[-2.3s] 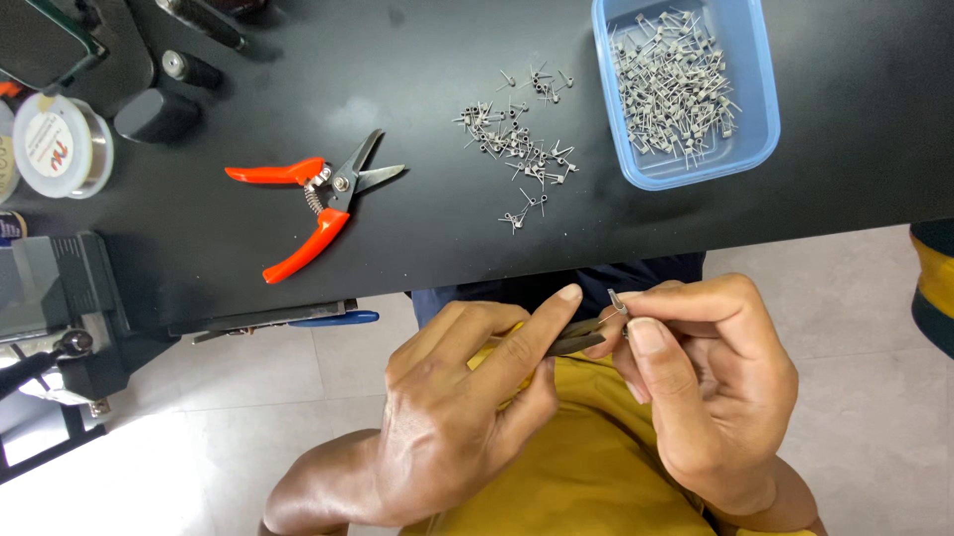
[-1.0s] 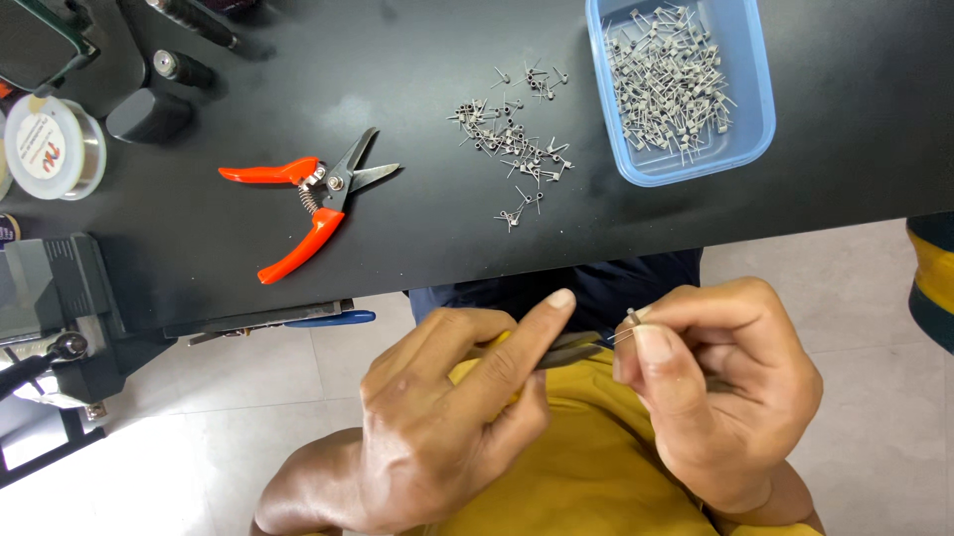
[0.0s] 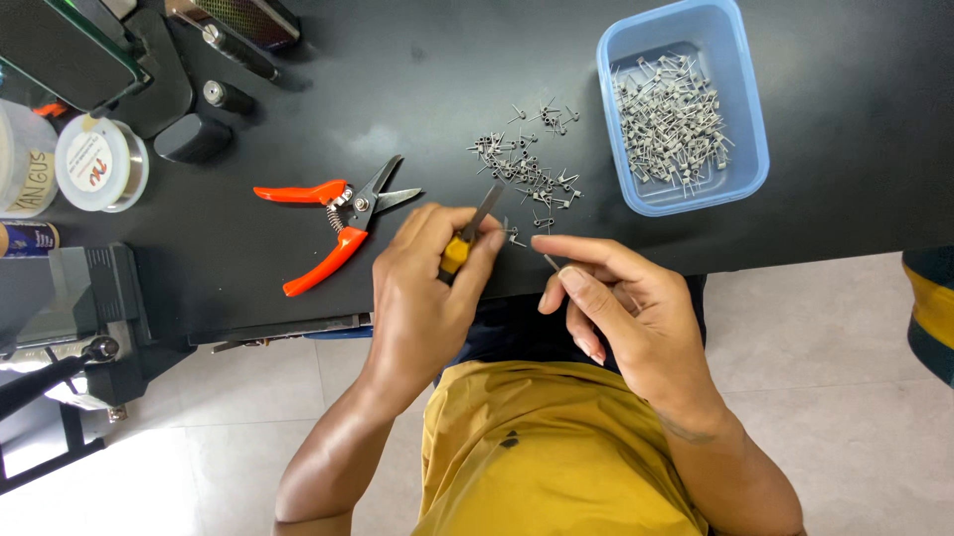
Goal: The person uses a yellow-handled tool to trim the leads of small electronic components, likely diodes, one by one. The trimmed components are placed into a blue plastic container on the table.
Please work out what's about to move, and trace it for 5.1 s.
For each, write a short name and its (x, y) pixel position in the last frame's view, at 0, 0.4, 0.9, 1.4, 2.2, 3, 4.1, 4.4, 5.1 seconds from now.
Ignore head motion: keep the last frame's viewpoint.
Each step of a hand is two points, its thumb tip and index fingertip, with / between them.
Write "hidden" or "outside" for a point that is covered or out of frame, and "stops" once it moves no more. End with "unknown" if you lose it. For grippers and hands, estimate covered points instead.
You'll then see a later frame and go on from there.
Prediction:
yellow-handled pliers: (465, 243) (482, 318) (549, 324) (557, 354) (565, 353) (554, 362) (506, 246) (472, 234) (500, 302)
black-handled metal rod: (563, 275) (595, 342) (602, 294) (621, 309) (637, 344) (656, 361) (629, 261) (591, 266) (573, 290)
small wire coil with leads: (513, 238) (549, 302) (600, 292) (620, 310) (628, 316) (633, 328) hidden hidden hidden
small wire coil with leads: hidden (515, 235) (515, 235) (515, 235) (515, 235) (515, 235) (509, 234) (507, 233) (561, 255)
left hand: (494, 232)/(490, 234) (545, 307)/(529, 299) (548, 329)/(568, 276) (555, 350)/(575, 303) (549, 347)/(579, 308) (546, 354)/(580, 316) (518, 240)/(510, 232) (499, 233)/(496, 229) (526, 267)/(530, 262)
right hand: (567, 273)/(535, 244) (580, 316)/(545, 294) (610, 300)/(624, 291) (636, 319)/(650, 308) (652, 336)/(645, 324) (649, 317)/(637, 343) (629, 268)/(622, 225) (597, 271)/(580, 247) (580, 284)/(545, 250)

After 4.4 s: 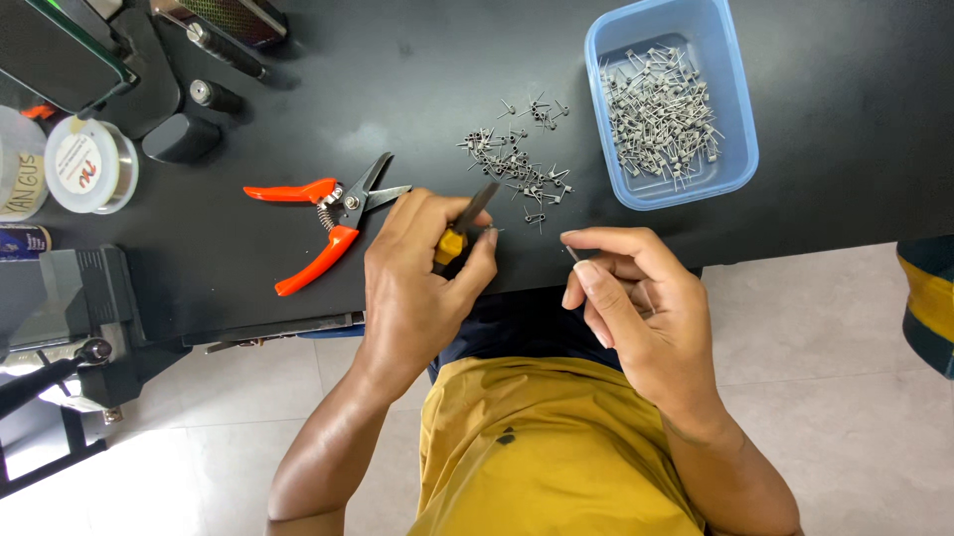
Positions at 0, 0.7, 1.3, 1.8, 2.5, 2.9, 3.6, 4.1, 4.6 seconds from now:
yellow-handled pliers: (459, 232) (486, 300) (530, 312) (529, 339) (542, 356) (541, 349) (566, 359) (556, 352) (515, 320)
black-handled metal rod: (578, 262) (560, 287) (605, 276) (605, 297) (648, 370) (649, 319) (650, 367) (666, 356) (663, 280)
small wire coil with leads: (493, 231) (547, 252) (602, 273) (603, 296) (617, 328) (633, 303) (633, 326) (626, 318) (656, 281)
left hand: (487, 230)/(483, 226) (512, 264)/(516, 260) (535, 311)/(557, 257) (550, 340)/(574, 287) (538, 347)/(569, 305) (537, 348)/(558, 303) (559, 359)/(588, 315) (535, 343)/(570, 302) (503, 321)/(523, 272)
right hand: (584, 267)/(567, 244) (568, 281)/(533, 247) (614, 280)/(614, 265) (615, 307)/(631, 291) (639, 330)/(625, 330) (656, 333)/(641, 303) (652, 329)/(640, 337) (639, 329)/(656, 317) (677, 286)/(674, 295)

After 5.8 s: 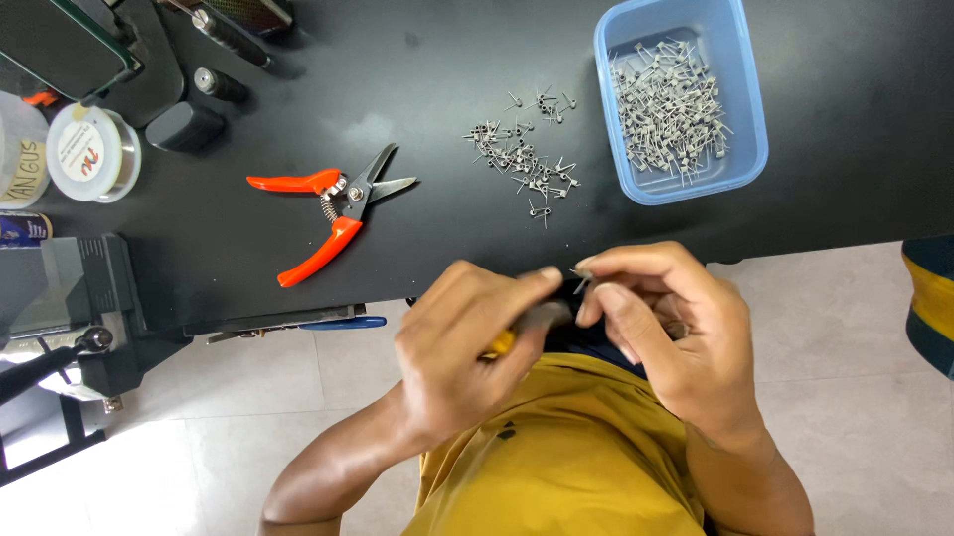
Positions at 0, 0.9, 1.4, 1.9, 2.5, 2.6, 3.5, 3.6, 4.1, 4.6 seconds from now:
yellow-handled pliers: (517, 331) (552, 349) (548, 344) (573, 347) (565, 345) (568, 343) (527, 227) (518, 239) (502, 324) (549, 319)
black-handled metal rod: (590, 286) (618, 300) (621, 315) (635, 325) (640, 313) (637, 311) (618, 254) (596, 265) (616, 347) (609, 290)
small wire coil with leads: (584, 278) (618, 303) (615, 307) (630, 314) (639, 311) (636, 310) hidden hidden hidden hidden
small wire coil with leads: hidden hidden hidden hidden hidden hidden hidden hidden (566, 302) (606, 288)
left hand: (546, 305)/(549, 278) (553, 348)/(573, 297) (559, 344)/(569, 292) (562, 338)/(594, 298) (546, 338)/(584, 299) (545, 338)/(582, 297) (524, 221)/(526, 210) (537, 228)/(530, 220) (567, 313)/(557, 305) (548, 322)/(572, 270)
right hand: (604, 291)/(587, 271) (633, 314)/(647, 301) (634, 318)/(623, 308) (647, 329)/(643, 321) (652, 314)/(651, 315) (647, 317)/(659, 311) (623, 263)/(611, 217) (606, 269)/(580, 230) (601, 315)/(560, 290) (617, 298)/(628, 284)

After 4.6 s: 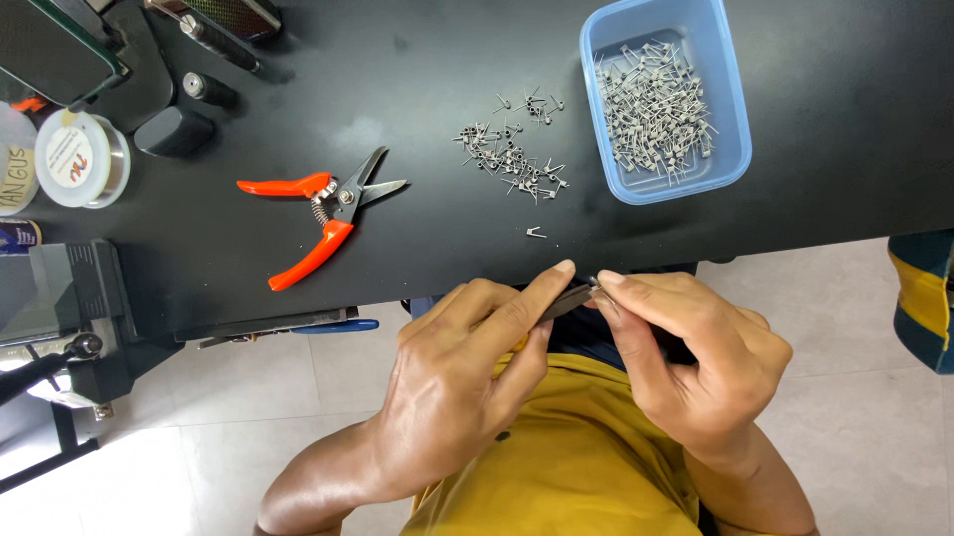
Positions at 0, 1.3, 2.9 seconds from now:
yellow-handled pliers: (540, 319) (539, 343) (412, 294)
black-handled metal rod: (599, 289) (619, 325) (682, 320)
small wire coil with leads: (596, 287) (613, 306) (682, 295)
left hand: (539, 322)/(561, 270) (528, 340)/(557, 302) (435, 273)/(432, 232)
right hand: (607, 297)/(618, 283) (633, 327)/(626, 312) (700, 311)/(702, 313)

